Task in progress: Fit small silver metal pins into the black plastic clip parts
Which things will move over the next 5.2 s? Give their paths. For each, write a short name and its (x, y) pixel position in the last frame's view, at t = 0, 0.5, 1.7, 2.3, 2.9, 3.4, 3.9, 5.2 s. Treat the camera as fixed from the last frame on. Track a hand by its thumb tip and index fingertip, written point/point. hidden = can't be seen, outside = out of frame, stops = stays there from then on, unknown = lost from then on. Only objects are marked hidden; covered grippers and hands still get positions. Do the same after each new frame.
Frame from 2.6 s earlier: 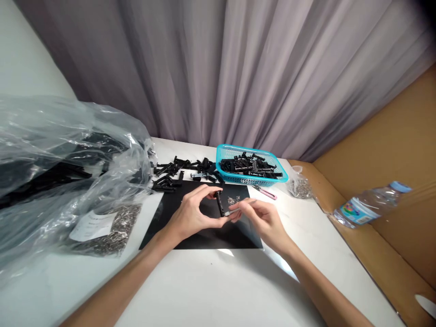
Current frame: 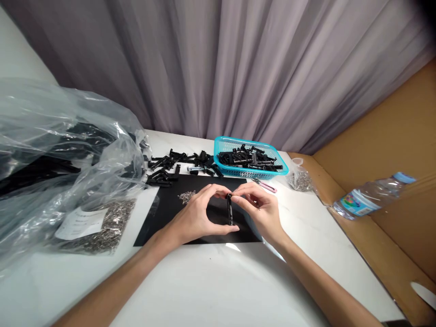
thin metal tweezers: hidden hidden (250, 219) (246, 227) hidden hidden (256, 198) hidden
right hand: (234, 197)/(234, 199) (236, 198)/(232, 199) (238, 200)/(232, 200) (236, 204)/(229, 204) (245, 186)/(239, 188) (232, 198)/(234, 200) (259, 179)/(242, 193) (232, 199)/(228, 205)

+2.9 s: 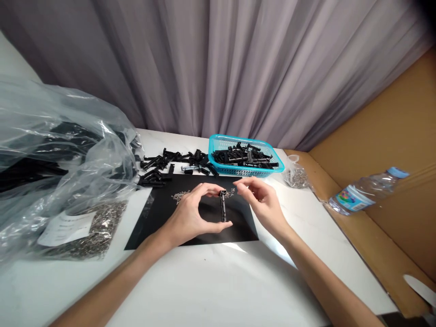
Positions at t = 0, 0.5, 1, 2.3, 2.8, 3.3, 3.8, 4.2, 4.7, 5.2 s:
black plastic clip part: (223, 206) (224, 212) (225, 212) (222, 216) (219, 202) (230, 161) hidden hidden hidden hidden
thin metal tweezers: hidden hidden (250, 197) hidden hidden hidden hidden hidden (202, 215) (211, 213)
left hand: (229, 223)/(224, 192) (228, 226)/(227, 198) (231, 230)/(226, 201) (229, 234)/(225, 202) (225, 216)/(217, 191) (196, 182)/(191, 175) (161, 184)/(163, 180) (165, 184)/(170, 183) (171, 180)/(171, 180) (172, 168)/(167, 168)
right hand: (239, 186)/(233, 187) (226, 198)/(229, 199) (253, 178)/(236, 193) (226, 199)/(223, 204) (242, 187)/(235, 200) (232, 168)/(231, 169) (210, 207)/(205, 201) (185, 226)/(180, 209) (193, 217)/(193, 204) (194, 217)/(193, 205)

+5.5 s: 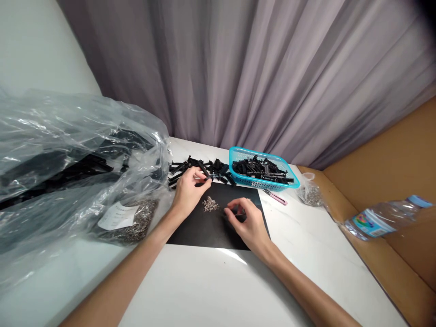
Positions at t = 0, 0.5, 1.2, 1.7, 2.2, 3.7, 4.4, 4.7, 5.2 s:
black plastic clip part: (201, 180) (219, 193) (219, 186) (216, 183) (215, 181) (222, 192) (223, 190) (224, 190) (219, 201)
thin metal tweezers: (237, 215) (236, 214) (232, 216) (230, 216) (230, 217) (239, 218) (246, 215) (244, 216) (248, 212)
left hand: (212, 179)/(204, 179) (231, 196)/(220, 191) (232, 198)/(219, 185) (229, 188)/(216, 182) (227, 182)/(218, 180) (234, 201)/(226, 190) (236, 198)/(229, 192) (237, 197)/(230, 192) (227, 204)/(229, 201)
right hand: (228, 209)/(228, 209) (235, 204)/(232, 206) (231, 204)/(231, 207) (228, 207)/(226, 210) (229, 205)/(229, 207) (236, 200)/(239, 202) (240, 199)/(238, 201) (240, 199)/(237, 202) (245, 199)/(244, 202)

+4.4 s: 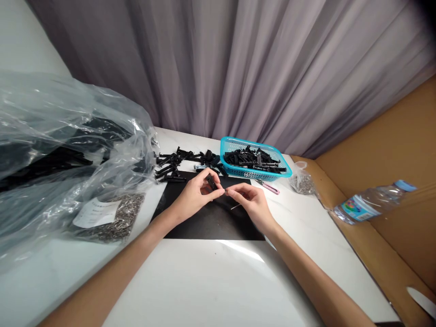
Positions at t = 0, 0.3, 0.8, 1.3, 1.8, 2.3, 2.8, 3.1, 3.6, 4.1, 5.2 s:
black plastic clip part: (212, 183) (212, 182) (208, 194) (206, 187) (206, 188) (217, 184) (225, 188) (223, 189) (224, 189) (227, 193) (224, 197)
thin metal tweezers: (236, 207) (234, 208) (238, 204) (239, 204) (238, 205) (243, 205) (242, 211) (242, 215) (242, 219) (245, 224) hidden
left hand: (225, 191)/(218, 185) (226, 189)/(218, 184) (217, 197)/(219, 193) (221, 185)/(218, 191) (218, 193)/(215, 184) (230, 191)/(231, 186) (231, 201)/(228, 177) (225, 201)/(229, 176) (223, 201)/(230, 178) (224, 204)/(233, 181) (227, 210)/(228, 184)
right hand: (230, 191)/(228, 193) (229, 192)/(226, 194) (235, 191)/(234, 194) (236, 191)/(234, 193) (236, 191)/(234, 193) (237, 188)/(235, 191) (234, 195)/(231, 197) (232, 199)/(229, 199) (229, 205)/(225, 205) (230, 208)/(229, 209) (239, 198)/(241, 219)

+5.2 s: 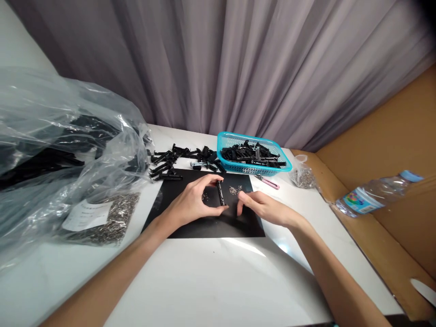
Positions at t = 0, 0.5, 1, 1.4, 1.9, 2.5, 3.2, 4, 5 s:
black plastic clip part: (221, 194) (216, 190) (213, 180) (212, 174) (210, 171) (209, 178) (218, 188) (219, 194) (217, 190)
thin metal tweezers: hidden (169, 257) (159, 269) (150, 280) (138, 295) (211, 205) hidden hidden (243, 190)
left hand: (224, 207)/(224, 181) (221, 201)/(220, 178) (222, 189)/(214, 171) (221, 181)/(211, 165) (219, 177)/(208, 162) (215, 188)/(210, 165) (223, 199)/(223, 176) (222, 206)/(223, 181) (222, 201)/(222, 178)
right hand: (236, 195)/(239, 216) (232, 194)/(232, 204) (164, 298)/(145, 272) (169, 291)/(154, 266) (166, 283)/(164, 276) (228, 213)/(220, 210) (233, 195)/(235, 192) (231, 204)/(228, 204) (245, 192)/(237, 190)

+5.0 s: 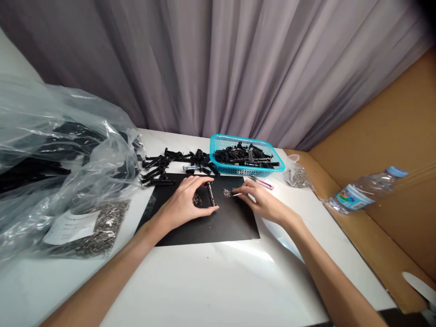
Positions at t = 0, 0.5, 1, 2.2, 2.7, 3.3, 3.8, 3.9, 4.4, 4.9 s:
black plastic clip part: (211, 194) (211, 195) (218, 202) (224, 203) (226, 205) (227, 206) (226, 205) stops
thin metal tweezers: (237, 193) (240, 198) hidden hidden hidden (234, 204) (230, 209) (233, 210) (238, 204) (244, 195)
left hand: (216, 206)/(215, 182) (216, 205)/(215, 182) (222, 215)/(222, 189) (228, 215)/(230, 181) (230, 219)/(232, 180) (231, 221)/(224, 185) (228, 217)/(226, 190) stops
right hand: (239, 195)/(231, 194) (240, 196)/(237, 201) (239, 188)/(240, 190) (230, 191)/(228, 191) (231, 192)/(228, 193) (233, 195)/(226, 193) (232, 198)/(222, 194) (231, 198)/(222, 198) (233, 195)/(225, 192) (244, 179)/(239, 192)

